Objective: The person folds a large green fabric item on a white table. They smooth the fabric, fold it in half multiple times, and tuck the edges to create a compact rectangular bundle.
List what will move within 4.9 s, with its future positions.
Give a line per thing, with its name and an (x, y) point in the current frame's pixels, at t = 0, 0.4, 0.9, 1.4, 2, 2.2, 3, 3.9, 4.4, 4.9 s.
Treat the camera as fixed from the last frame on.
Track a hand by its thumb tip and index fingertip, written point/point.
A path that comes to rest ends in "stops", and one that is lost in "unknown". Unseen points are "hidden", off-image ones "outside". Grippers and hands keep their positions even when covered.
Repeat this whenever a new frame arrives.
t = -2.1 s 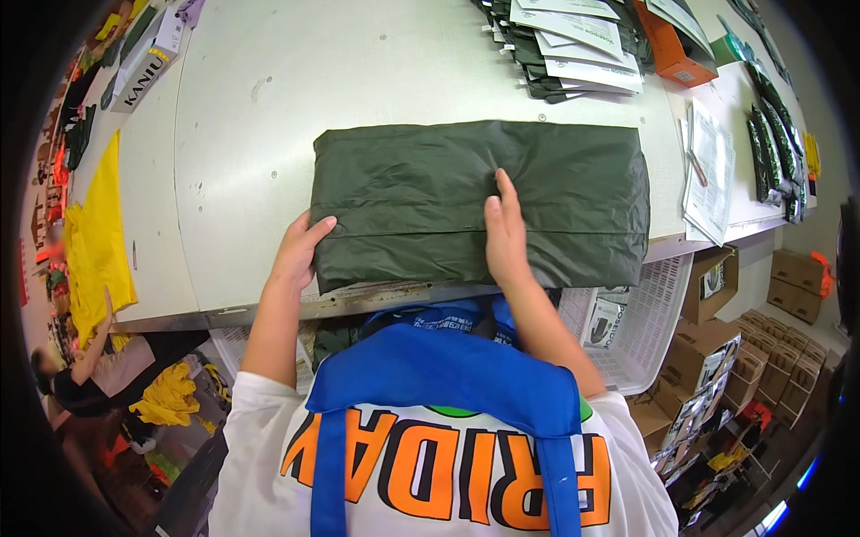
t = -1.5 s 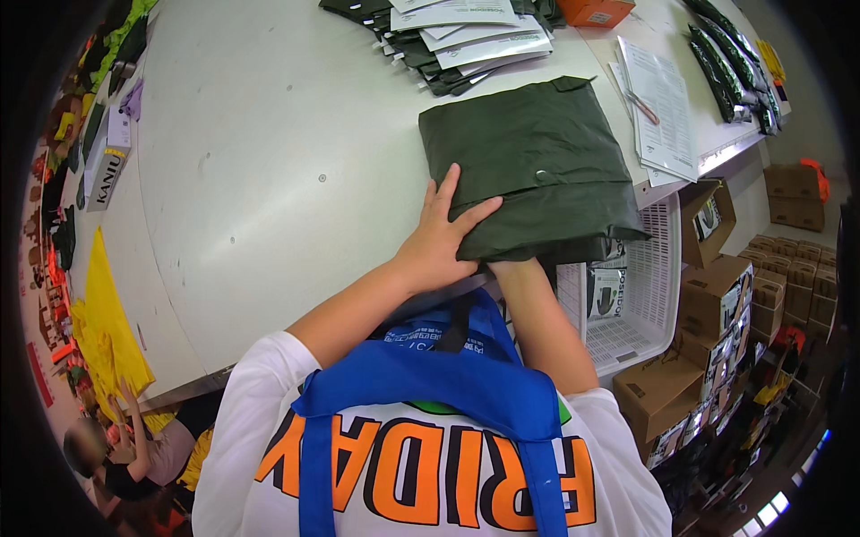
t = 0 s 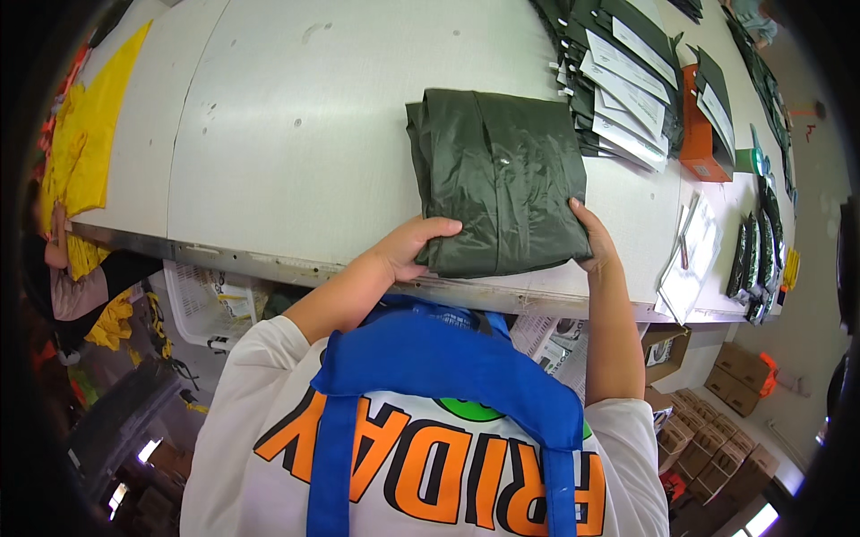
dark green folded fabric garment: (500, 183) (485, 189) (464, 189) (414, 255) (485, 255) (503, 258) (564, 211) (510, 174) (526, 173) (503, 184)
dark green pouch with white paper insert: hidden hidden hidden hidden hidden (603, 54) (412, 139) (408, 173) (408, 178) (402, 180)
left hand: (458, 225)/(473, 221) (461, 238)/(465, 223) (485, 253)/(493, 260) (414, 190)/(422, 158) (558, 60)/(541, 48) (566, 40)/(554, 36) (380, 207)/(360, 185) (389, 245)/(365, 213) (388, 248)/(362, 220) (393, 247)/(407, 233)
right hand: (571, 199)/(552, 205) (539, 217)/(540, 201) (475, 281)/(519, 207) (504, 323)/(493, 250) (529, 335)/(540, 285) (537, 334)/(550, 287) (575, 272)/(577, 245) (512, 229)/(510, 198) (519, 230)/(510, 199) (518, 239)/(521, 216)

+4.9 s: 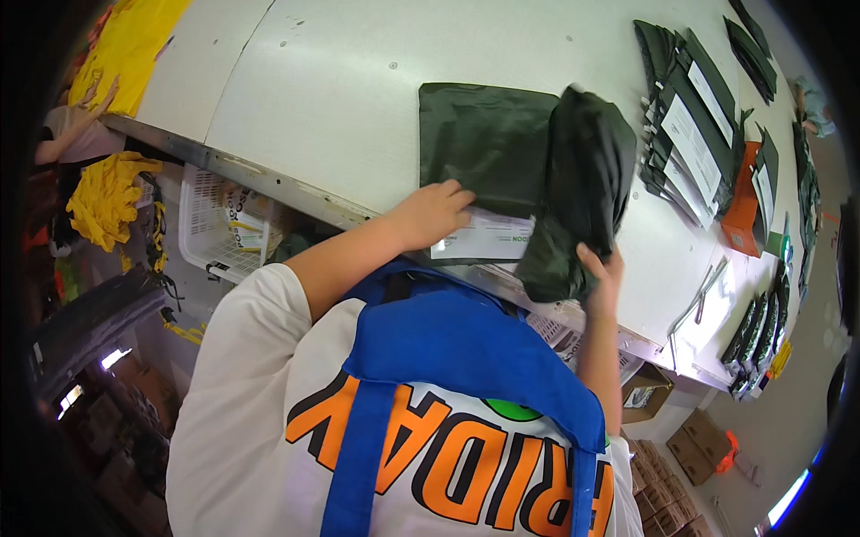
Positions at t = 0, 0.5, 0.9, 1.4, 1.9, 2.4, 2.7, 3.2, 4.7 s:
dark green folded fabric garment: (580, 195) (499, 261) (560, 245) (558, 221) (569, 254) (562, 236) (543, 259) (550, 265) (525, 247)
dark green pouch with white paper insert: (484, 158) (504, 128) (521, 138) (558, 121) (545, 145) (510, 147) (500, 155) (585, 161) (540, 157)
left hand: (454, 221)/(472, 211) (460, 174)/(505, 156) (495, 232)/(527, 221) (508, 193)/(492, 152) (566, 210)/(572, 182) (564, 180)/(565, 165) (583, 197)/(580, 188) (501, 251)/(514, 180) (508, 235)/(497, 163)
right hand: (581, 249)/(585, 229) (559, 320)/(553, 289) (574, 287)/(592, 264) (564, 261)/(578, 249) (560, 260)/(586, 239) (558, 286)/(589, 251) (552, 285)/(569, 251) (587, 248)/(591, 239) (550, 200)/(552, 175)

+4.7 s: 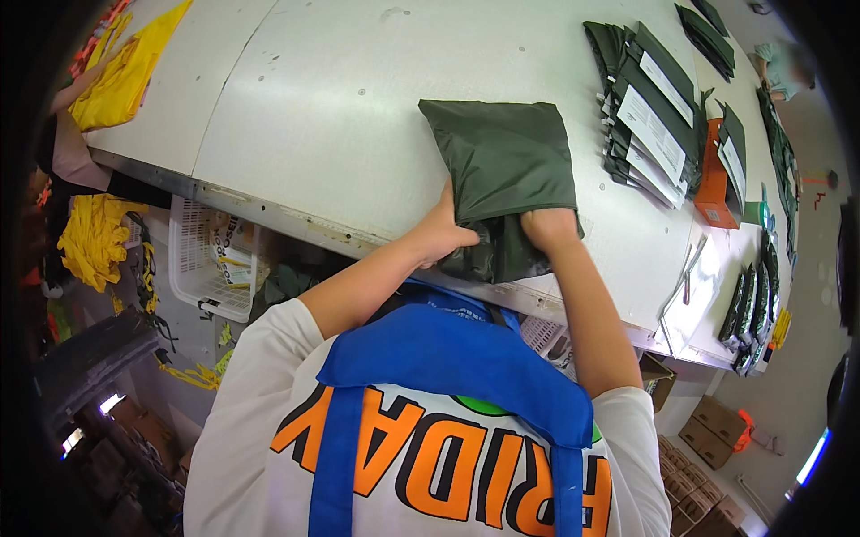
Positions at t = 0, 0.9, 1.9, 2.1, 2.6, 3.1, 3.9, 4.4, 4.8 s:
dark green folded fabric garment: (500, 248) (473, 271) (473, 263) (464, 265) (476, 281) (480, 171) (516, 237) (536, 239) (524, 256)
dark green pouch with white paper insert: (504, 161) (507, 175) (499, 172) (499, 176) (495, 196) (526, 228) (550, 265) (559, 268) (558, 289)
left hand: (481, 237)/(464, 172) (473, 246)/(459, 197) (451, 246)/(438, 189) (455, 254)/(441, 192) (433, 263)/(427, 209) (480, 176)/(452, 151) (521, 212)/(507, 208) (528, 212)/(527, 225) (526, 239)/(527, 244)
right hand: (519, 201)/(519, 177) (466, 180)/(482, 153) (497, 235)/(509, 211) (490, 253)/(500, 223) (528, 258)/(540, 251) (517, 217)/(527, 203) (535, 187)/(538, 176) (558, 209)/(562, 186) (559, 217)/(564, 195)

